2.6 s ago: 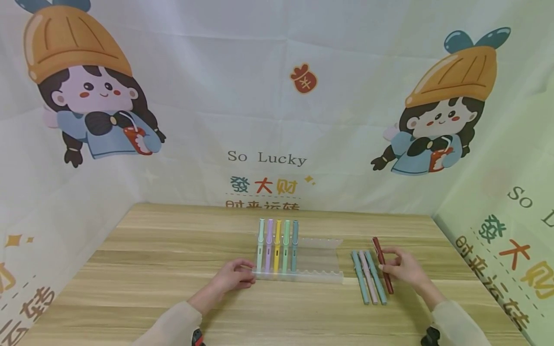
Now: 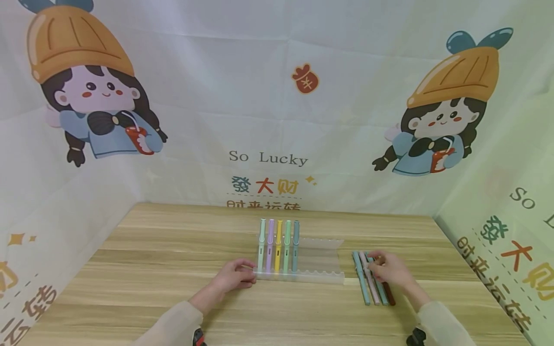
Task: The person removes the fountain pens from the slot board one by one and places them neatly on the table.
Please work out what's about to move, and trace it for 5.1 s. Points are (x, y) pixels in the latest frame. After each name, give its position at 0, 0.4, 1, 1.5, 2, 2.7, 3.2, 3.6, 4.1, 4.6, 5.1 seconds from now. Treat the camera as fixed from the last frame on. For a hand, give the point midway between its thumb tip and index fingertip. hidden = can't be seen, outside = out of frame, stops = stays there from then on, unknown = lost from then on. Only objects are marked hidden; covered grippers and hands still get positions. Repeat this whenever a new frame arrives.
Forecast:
blue-grey fountain pen: (295, 247) (295, 247) (295, 247) (295, 247) (295, 247) (295, 247) (295, 246) (296, 243) (298, 243) (306, 245) (320, 245)
right hand: (354, 254) (341, 252) (326, 252) (310, 251) (297, 243) (290, 238) (290, 239) (290, 234) (292, 233) (300, 236) (312, 235)

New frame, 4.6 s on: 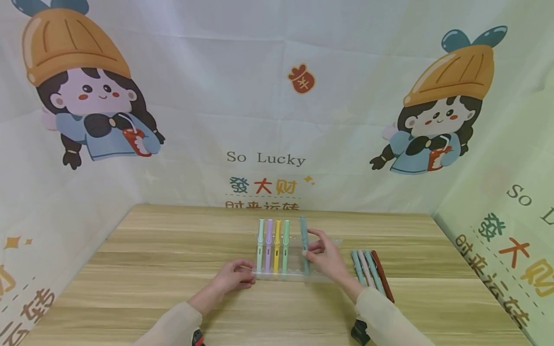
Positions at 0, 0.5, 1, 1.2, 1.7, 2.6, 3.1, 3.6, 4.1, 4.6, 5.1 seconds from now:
blue-grey fountain pen: (305, 245) (319, 245) (334, 243) (341, 244) (358, 247) (382, 254) (389, 261) (392, 272) (391, 275) stops
right hand: (298, 236) (310, 235) (324, 233) (330, 234) (345, 237) (368, 242) (374, 250) (376, 261) stops

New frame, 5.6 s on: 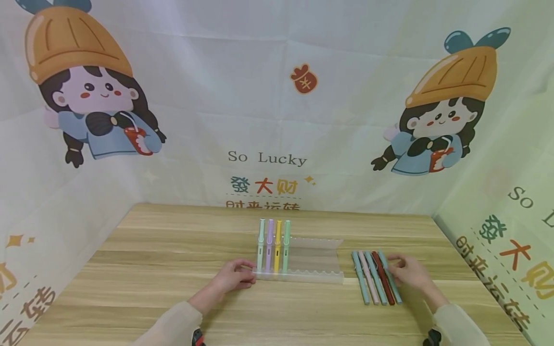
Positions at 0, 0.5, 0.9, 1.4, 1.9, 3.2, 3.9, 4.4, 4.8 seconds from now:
right hand: (372, 257) (355, 252) (340, 252) (325, 253) (309, 252) (282, 239) (282, 239) (283, 233) (287, 231)

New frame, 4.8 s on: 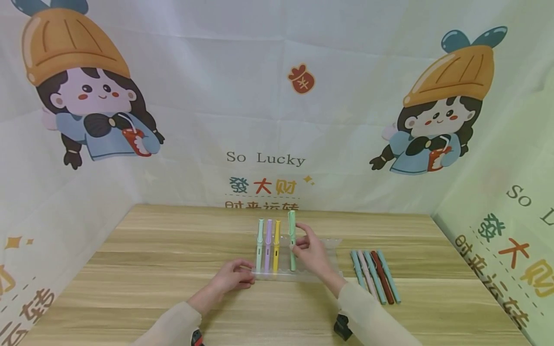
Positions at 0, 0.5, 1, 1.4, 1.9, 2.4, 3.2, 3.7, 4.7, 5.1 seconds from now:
light green fountain pen: (293, 240) (303, 245) (321, 246) (336, 246) (354, 248) (373, 250) (391, 261) (396, 271) stops
right hand: (286, 231) (295, 235) (311, 235) (324, 236) (341, 236) (360, 238) (374, 248) (378, 259) stops

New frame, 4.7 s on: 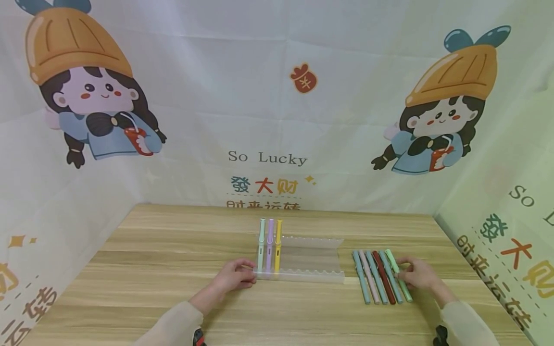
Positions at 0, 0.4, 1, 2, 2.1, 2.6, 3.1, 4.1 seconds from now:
right hand: (382, 262) (382, 261) (378, 250) (320, 248) (315, 248) (295, 249) (285, 244) (273, 236)

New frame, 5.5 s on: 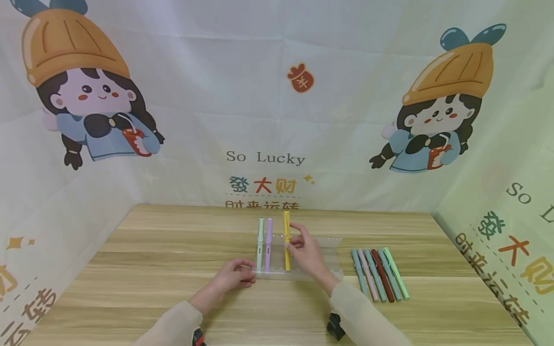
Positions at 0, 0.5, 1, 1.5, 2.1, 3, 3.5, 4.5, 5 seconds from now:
yellow fountain pen: (287, 241) (298, 246) (315, 250) (334, 247) (358, 249) (391, 254) (405, 263) (405, 271) (404, 272)
right hand: (281, 230) (290, 235) (305, 237) (322, 236) (345, 237) (375, 241) (386, 250) (388, 259) (387, 260)

